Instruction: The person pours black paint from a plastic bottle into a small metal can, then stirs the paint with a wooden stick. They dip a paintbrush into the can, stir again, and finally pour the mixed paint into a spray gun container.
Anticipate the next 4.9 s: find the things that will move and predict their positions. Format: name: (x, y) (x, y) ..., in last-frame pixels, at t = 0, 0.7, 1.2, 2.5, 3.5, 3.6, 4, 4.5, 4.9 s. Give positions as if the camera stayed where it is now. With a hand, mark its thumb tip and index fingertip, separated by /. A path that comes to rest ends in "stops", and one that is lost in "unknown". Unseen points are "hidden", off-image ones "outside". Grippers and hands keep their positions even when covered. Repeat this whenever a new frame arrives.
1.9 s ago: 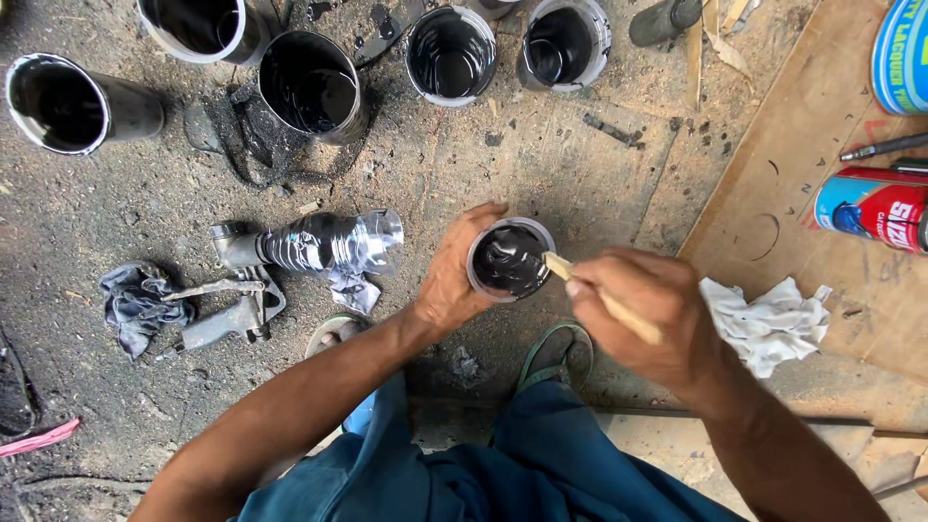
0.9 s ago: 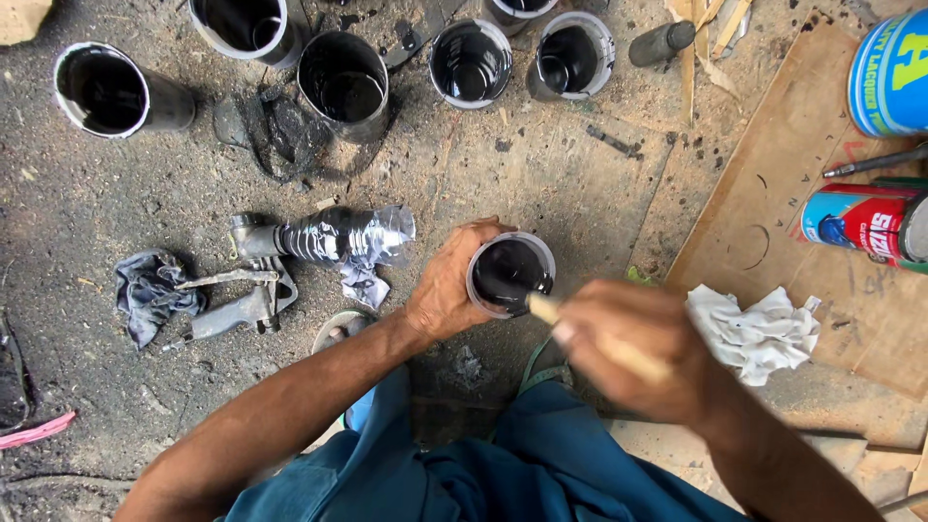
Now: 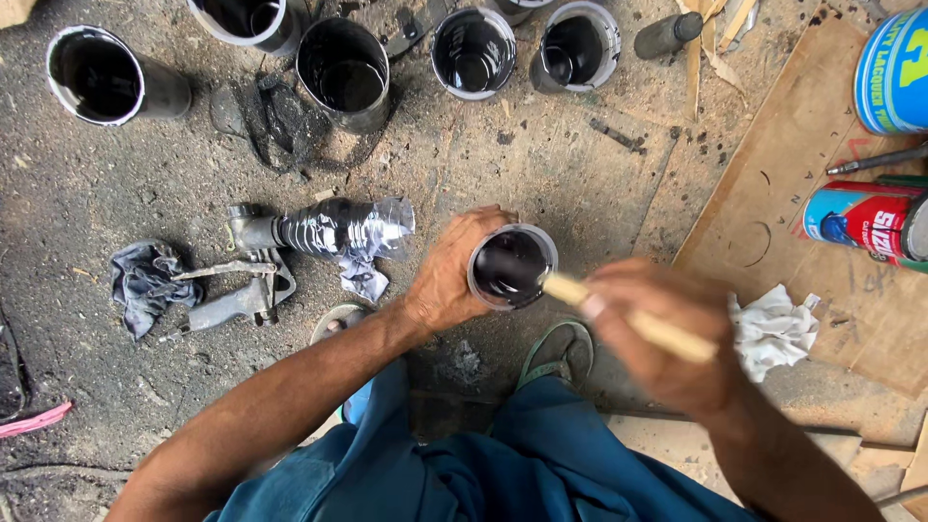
long wooden stirring stick: (616, 312) (626, 298) (599, 302) (594, 308) (611, 301) (602, 296) (606, 297) (592, 306) (603, 295)
right hand: (576, 315)/(564, 309) (593, 298)/(579, 292) (589, 299)/(581, 293) (580, 311)/(568, 310) (588, 309)/(566, 298) (593, 298)/(573, 287) (590, 302)/(576, 301) (587, 308)/(573, 306) (589, 303)/(575, 299)

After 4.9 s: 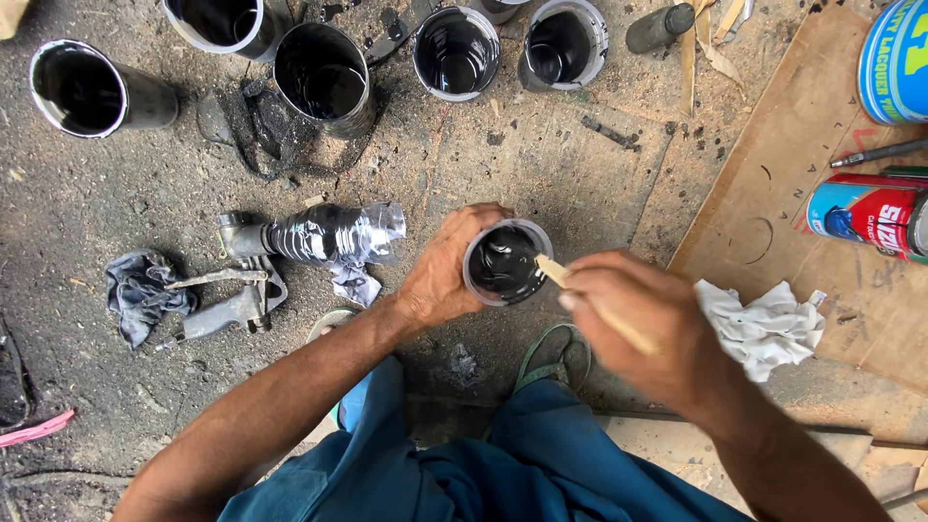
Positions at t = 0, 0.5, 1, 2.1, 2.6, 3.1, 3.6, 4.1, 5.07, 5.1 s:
clear plastic cup of black paint: (508, 262) (508, 260) (508, 260) (514, 259) (519, 249) (520, 243) (518, 250) (519, 259) stops
long wooden stirring stick: (586, 299) (576, 303) (565, 315) (587, 308) (614, 285) (615, 280) (577, 310) (599, 308) (583, 312) (595, 305)
right hand: (572, 306)/(557, 302) (567, 303)/(557, 301) (563, 309)/(551, 311) (570, 306)/(571, 302) (593, 283)/(595, 275) (600, 273)/(601, 261) (562, 302)/(569, 301) (586, 294)/(587, 291) (562, 312)/(563, 314) (569, 303)/(572, 303)

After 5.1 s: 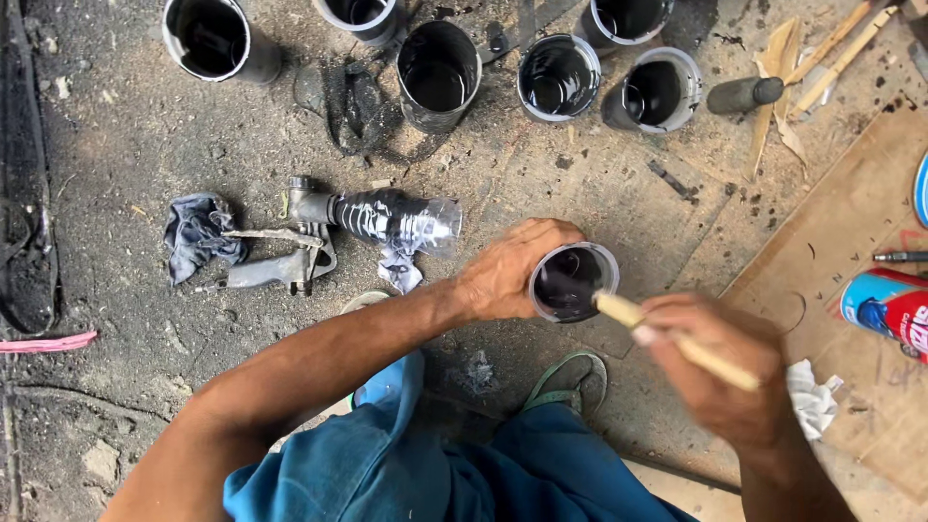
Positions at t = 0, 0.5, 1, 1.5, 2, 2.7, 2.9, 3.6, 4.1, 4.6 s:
clear plastic cup of black paint: (573, 281) (572, 278) (570, 276) (560, 277) (549, 274) (557, 274) (556, 277) (553, 279) (550, 272) (563, 281)
long wooden stirring stick: (664, 335) (676, 317) (671, 301) (642, 302) (642, 302) (645, 288) (604, 280) (641, 296) (641, 296) (630, 349)
short paint-coated dark stick: (673, 181) (673, 181) (673, 181) (673, 181) (678, 180) (668, 293) (616, 292) (761, 195) (693, 150) (693, 150)
left hand: (572, 309)/(582, 241) (569, 309)/(584, 242) (574, 312)/(584, 242) (569, 309)/(574, 239) (558, 307)/(562, 237) (562, 310)/(567, 239) (560, 312)/(565, 241) (557, 315)/(565, 245) (557, 306)/(561, 235) (567, 311)/(575, 243)
right hand: (635, 328)/(639, 329) (649, 321)/(655, 319) (650, 319)/(657, 291) (693, 225)/(700, 212) (690, 198)/(692, 187) (666, 305)/(707, 308) (617, 307)/(638, 315) (784, 198)/(819, 178) (650, 271)/(661, 217) (608, 323)/(599, 320)

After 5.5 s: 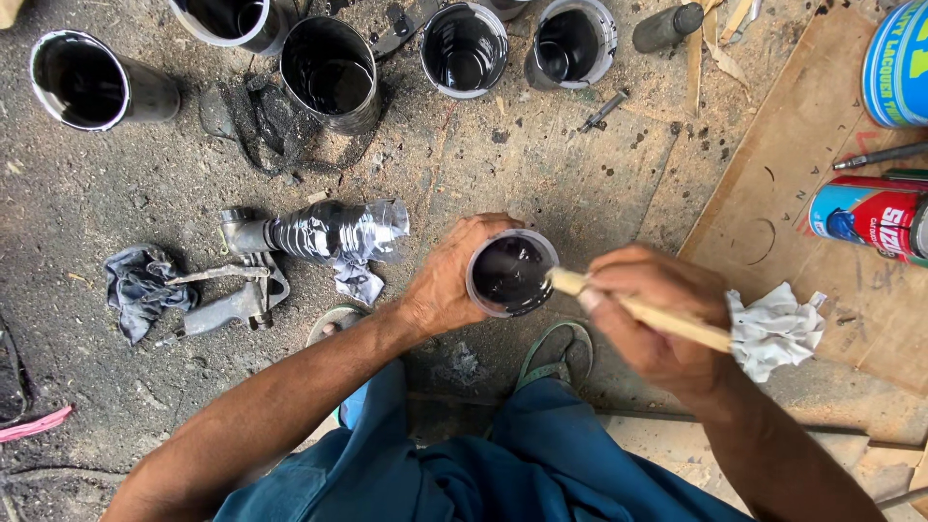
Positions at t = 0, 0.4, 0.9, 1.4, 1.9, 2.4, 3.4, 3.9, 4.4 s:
clear plastic cup of black paint: (512, 273) (518, 275) (513, 271) (523, 271) (531, 282) (528, 277) stops
long wooden stirring stick: (629, 306) (583, 338) (598, 325) (631, 312) (615, 341) (638, 327) (622, 331) (646, 322) (605, 321)
left hand: (523, 296)/(520, 228) (528, 301)/(524, 236) (525, 295)/(519, 233) (529, 294)/(527, 232) (535, 306)/(536, 240) stops
right hand: (576, 299)/(569, 295) (554, 327)/(545, 332) (585, 305)/(578, 302) (606, 300)/(608, 296) (578, 312)/(583, 313) (595, 311)/(603, 311) (582, 317)/(582, 312) (603, 315)/(602, 310) (592, 315)/(594, 309)

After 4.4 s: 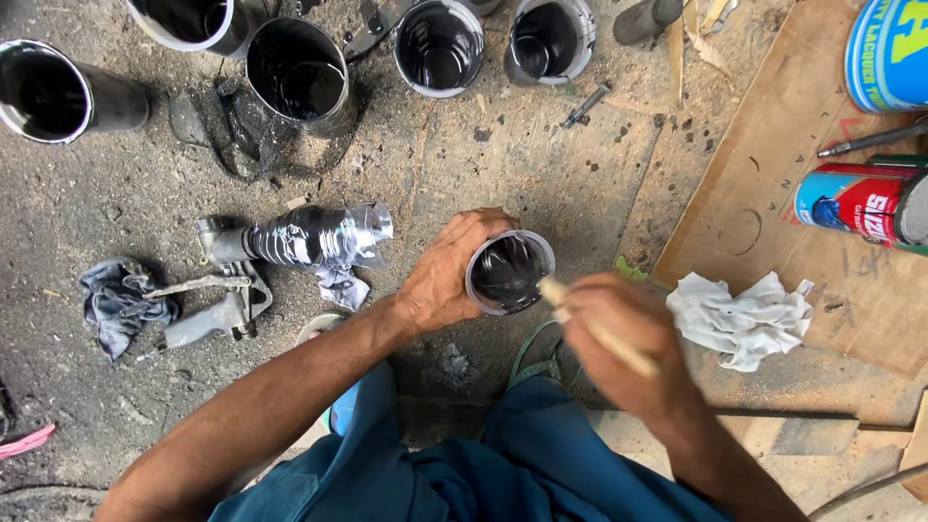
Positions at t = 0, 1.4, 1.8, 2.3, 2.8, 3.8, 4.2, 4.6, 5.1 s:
long wooden stirring stick: (589, 320) (596, 333) (581, 325) (594, 333) (627, 313) (587, 319) (631, 306) (640, 309) (612, 314)
right hand: (575, 315)/(577, 309) (572, 314)/(569, 314) (571, 316)/(571, 311) (562, 318)/(562, 317) (578, 310)/(581, 303) (577, 310)/(578, 301) (594, 309)/(598, 299) (587, 307)/(591, 299) (580, 310)/(581, 309)

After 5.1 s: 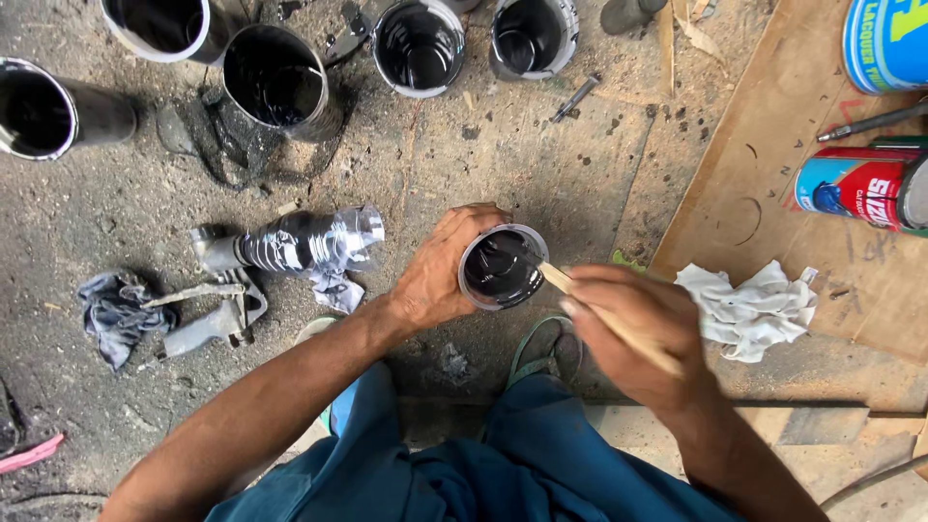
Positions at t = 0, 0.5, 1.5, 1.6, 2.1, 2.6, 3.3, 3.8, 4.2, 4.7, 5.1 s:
clear plastic cup of black paint: (503, 267) (501, 260) (506, 262) (505, 258) (504, 260) (504, 259) (502, 256) (501, 250) (501, 257) (494, 245) (492, 237)
long wooden stirring stick: (599, 310) (570, 319) (607, 310) (579, 304) (569, 320) (598, 319) (600, 317) (626, 313) (586, 327) (616, 333) (711, 403)
left hand: (513, 288)/(508, 223) (510, 282)/(506, 220) (514, 280)/(512, 221) (513, 281)/(511, 220) (513, 286)/(510, 221) (513, 282)/(509, 217) (513, 286)/(503, 215) (519, 276)/(494, 212) (524, 279)/(500, 216) (516, 272)/(490, 207) (510, 273)/(488, 194)
right hand: (567, 307)/(567, 306) (563, 307)/(561, 304) (559, 305)/(562, 301) (564, 301)/(565, 299) (563, 307)/(562, 308) (566, 312)/(567, 306) (566, 308)/(568, 304) (578, 306)/(581, 311) (557, 312)/(559, 316) (581, 314)/(590, 322) (697, 407)/(717, 391)

